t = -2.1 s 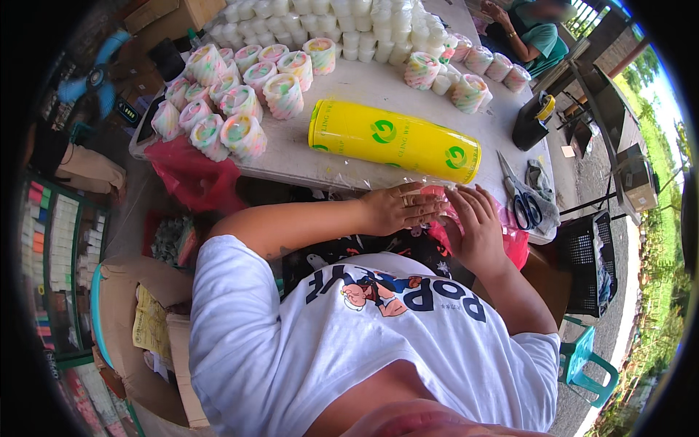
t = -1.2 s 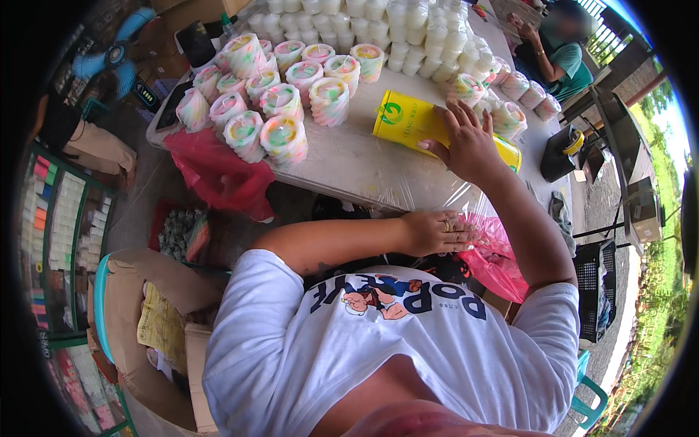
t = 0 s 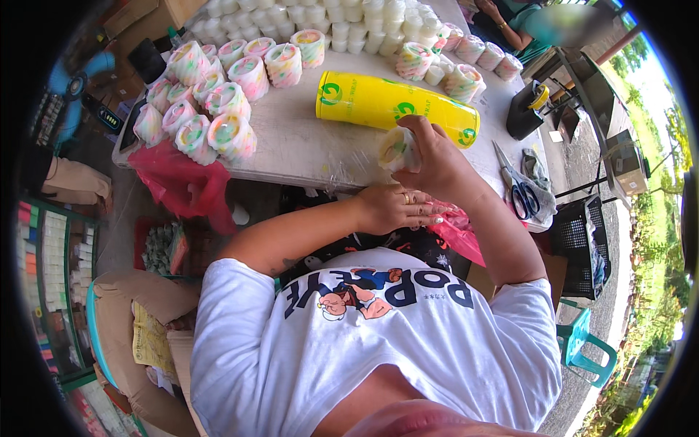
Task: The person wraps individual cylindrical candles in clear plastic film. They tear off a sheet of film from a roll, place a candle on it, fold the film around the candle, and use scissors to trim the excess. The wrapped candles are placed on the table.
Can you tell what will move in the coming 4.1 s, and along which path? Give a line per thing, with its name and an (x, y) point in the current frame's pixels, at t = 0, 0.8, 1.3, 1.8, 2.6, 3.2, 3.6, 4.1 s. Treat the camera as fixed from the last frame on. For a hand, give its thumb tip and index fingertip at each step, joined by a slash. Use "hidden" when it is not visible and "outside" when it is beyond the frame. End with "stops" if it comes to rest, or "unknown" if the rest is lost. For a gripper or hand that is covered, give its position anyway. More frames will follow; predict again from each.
pastel swirl candle: (398, 151) (399, 150) (399, 150) (403, 140) (399, 118) (407, 127) (407, 126) (405, 133)
left hand: (412, 223)/(435, 218) (337, 196)/(348, 209) (349, 153)/(345, 177) (409, 118)/(400, 113) (386, 143)/(399, 101) (394, 153)/(402, 111) (402, 149)/(405, 106) (402, 159)/(408, 114)
right hand: (400, 177)/(401, 120) (416, 223)/(411, 204) (459, 170)/(453, 163) (422, 137)/(418, 128) (409, 145)/(407, 97) (411, 150)/(414, 98) (410, 156)/(407, 92) (412, 160)/(408, 91)

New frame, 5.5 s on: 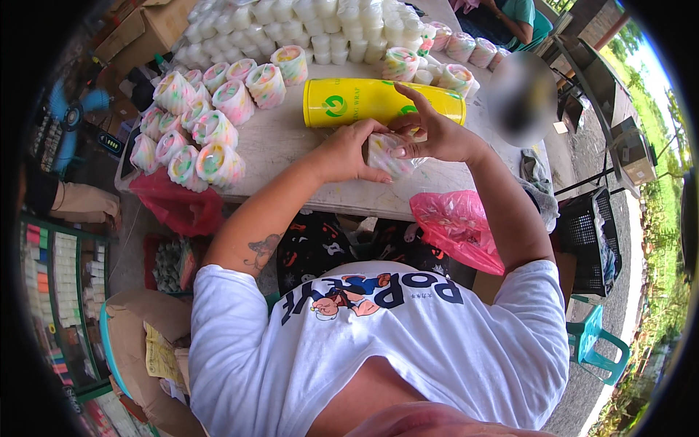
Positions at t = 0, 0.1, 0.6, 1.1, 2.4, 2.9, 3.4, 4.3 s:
left hand: (387, 180)/(383, 130) (387, 175)/(382, 128) (381, 177)/(382, 134) (383, 177)/(383, 127) (390, 150)/(381, 134) (390, 169)/(398, 123) (396, 172)/(397, 129) (397, 178)/(396, 130)
right hand: (399, 154)/(397, 92) (399, 125)/(406, 87) (412, 124)/(401, 108) (398, 127)/(390, 120) (393, 179)/(394, 131) (396, 159)/(398, 125) (415, 105)/(409, 83) (528, 198)/(522, 179)

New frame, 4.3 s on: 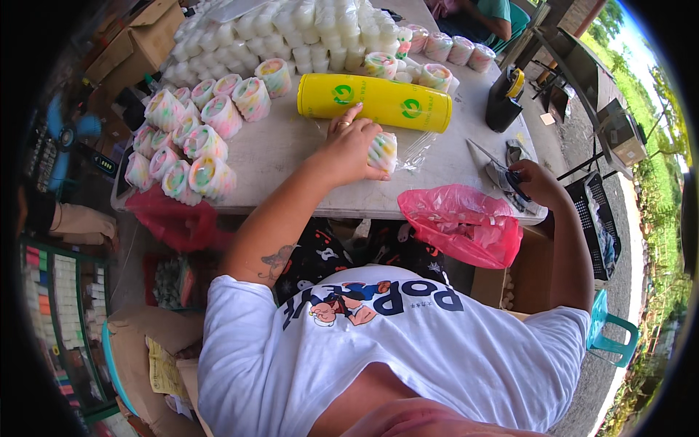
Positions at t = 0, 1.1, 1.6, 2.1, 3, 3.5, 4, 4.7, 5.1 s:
pastel swirl candle: (378, 152) (392, 158) (386, 168) (377, 184) (376, 168) (383, 181) (380, 193) (388, 195) (387, 196)
blue-handled scissors: (502, 175) (388, 119) (343, 110) (495, 171) stops
left hand: (384, 178)/(380, 132) (388, 183)/(383, 138) (384, 189)/(381, 148) (379, 207)/(379, 171) (384, 194)/(379, 162) (383, 207)/(387, 182) (370, 215)/(384, 199) (380, 210)/(385, 194) (383, 212)/(391, 198)
right hand: (517, 187)/(510, 169) (397, 141)/(392, 124) (363, 131)/(353, 111) (509, 175)/(512, 162) (377, 205)/(378, 183) (402, 185)/(397, 164) (367, 157)/(355, 147) (412, 202)/(404, 192) (412, 217)/(404, 191)

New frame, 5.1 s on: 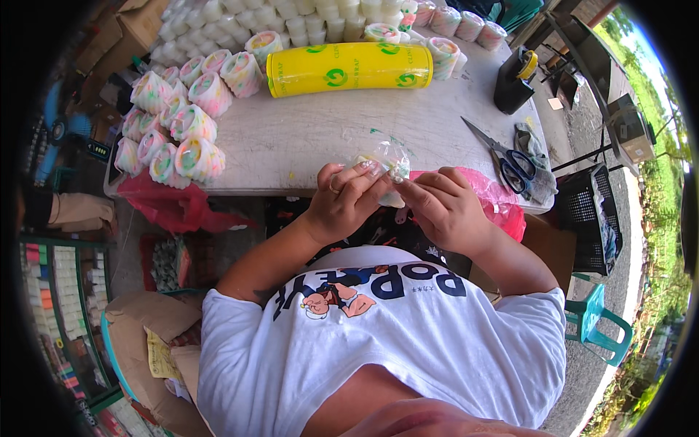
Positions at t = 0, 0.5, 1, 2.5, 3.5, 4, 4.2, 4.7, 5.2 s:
pastel swirl candle: (384, 178) (382, 170) (390, 173) (396, 153) (399, 153) (385, 137) (433, 97) (433, 18) (428, 23)
left hand: (380, 195)/(388, 180) (381, 188)/(396, 172) (397, 187)/(395, 159) (402, 180)/(410, 163) (407, 179)/(412, 147) (401, 162)/(377, 88) (418, 155)/(374, 69) (369, 153)/(351, 111) (371, 157)/(361, 120)
right hand: (411, 202)/(403, 174) (401, 153)/(401, 148) (407, 191)/(404, 159) (518, 79)/(518, 84) (407, 156)/(420, 163) (404, 173)/(401, 123) (425, 119)/(447, 59) (430, 26)/(449, 6) (418, 32)/(441, 19)

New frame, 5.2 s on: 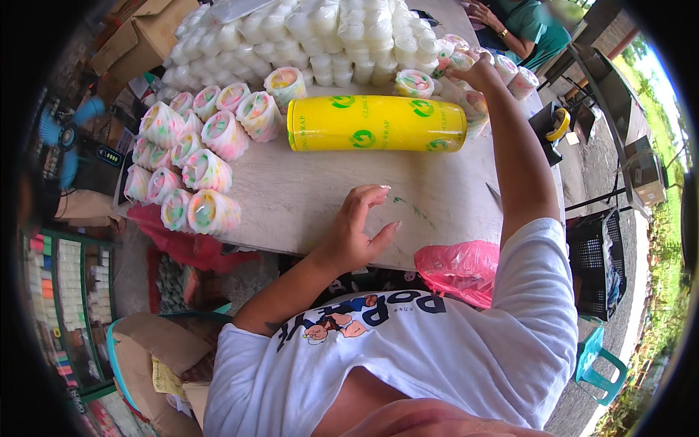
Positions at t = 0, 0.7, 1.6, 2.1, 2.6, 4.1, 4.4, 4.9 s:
yellow cling film roll: (377, 123) (377, 123) (377, 131) (383, 126) (383, 128) (394, 135) stops
left hand: (393, 227)/(388, 191) (313, 180)/(283, 153) (399, 145)/(402, 100) (436, 134)/(437, 128) (415, 122)/(414, 113) (369, 117)/(367, 110) (365, 111)/(363, 106) (352, 100)/(352, 99)
right hand: (451, 75)/(475, 61) (459, 130)/(472, 102) (448, 143)/(455, 139) (445, 147)/(463, 129) (456, 133)/(463, 133) (476, 120)/(484, 120) (479, 118)/(485, 117) (481, 112)/(486, 109)

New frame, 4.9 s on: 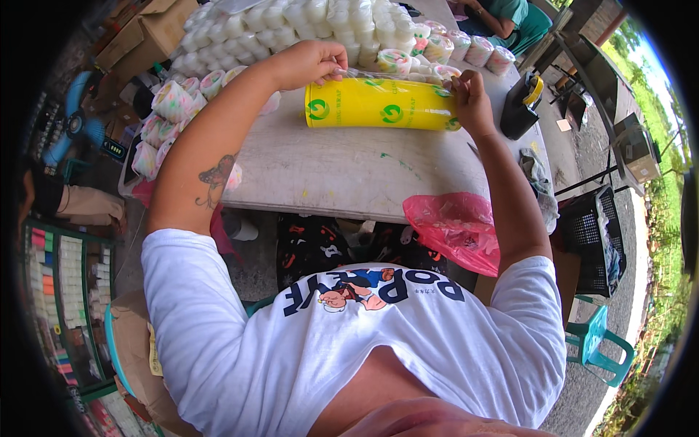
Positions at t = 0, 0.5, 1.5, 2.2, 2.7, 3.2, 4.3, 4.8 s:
yellow cling film roll: (382, 104) (381, 91) (371, 136) stops
pastel swirl candle: (446, 76) (446, 76) (446, 76) (446, 76) (449, 86) (392, 167) (371, 197) (378, 181)
left hand: (340, 73)/(340, 72) (321, 25)/(321, 25) (299, 232)/(304, 223) (417, 249)/(442, 240) (413, 253)/(437, 247) (411, 249)/(434, 246) (331, 199)/(335, 189) (363, 192)/(373, 173)
right hand: (457, 81)/(461, 78) (456, 36)/(460, 40) (439, 248)/(438, 239) (378, 163)/(351, 114) (437, 86)/(464, 54) (404, 191)/(386, 112) (430, 222)/(419, 209) (404, 169)/(398, 164)

